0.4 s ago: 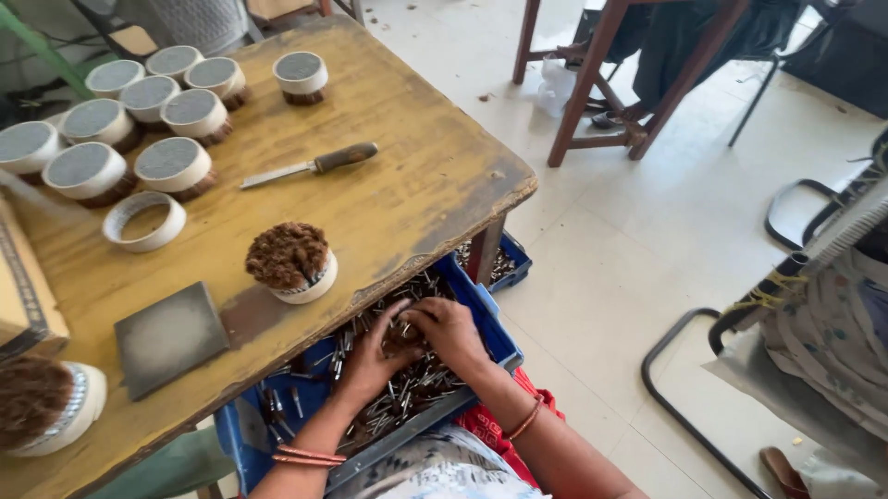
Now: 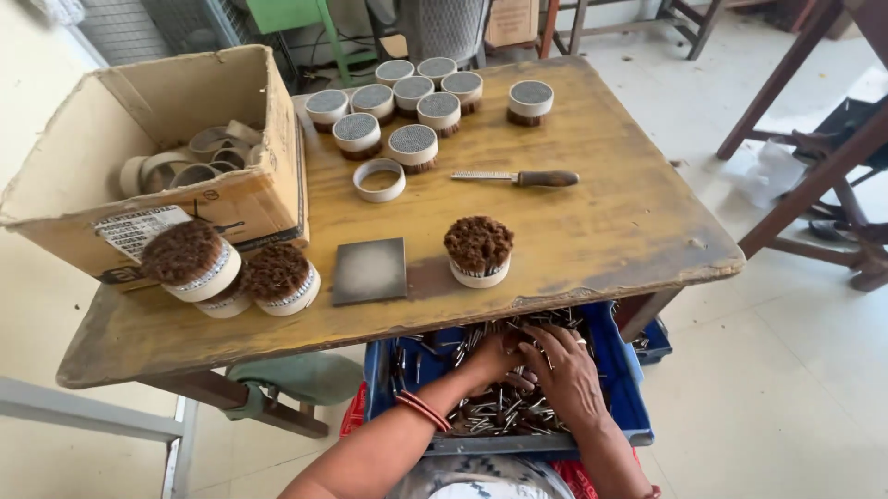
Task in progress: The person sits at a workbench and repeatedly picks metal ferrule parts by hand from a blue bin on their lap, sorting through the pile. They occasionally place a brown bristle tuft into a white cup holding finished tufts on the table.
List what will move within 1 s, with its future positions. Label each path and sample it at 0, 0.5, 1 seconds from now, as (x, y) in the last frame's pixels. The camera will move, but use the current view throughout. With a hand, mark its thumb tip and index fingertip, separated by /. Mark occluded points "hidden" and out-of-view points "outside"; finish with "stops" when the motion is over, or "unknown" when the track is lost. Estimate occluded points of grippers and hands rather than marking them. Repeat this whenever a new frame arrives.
bunch of brown bristle tufts in metal ferrules: (518, 347) (526, 369) (528, 381)
left hand: (530, 351)/(537, 342) (531, 390)/(535, 343) (533, 398)/(546, 337)
right hand: (520, 351)/(520, 337) (535, 373)/(534, 365) (540, 361)/(540, 357)

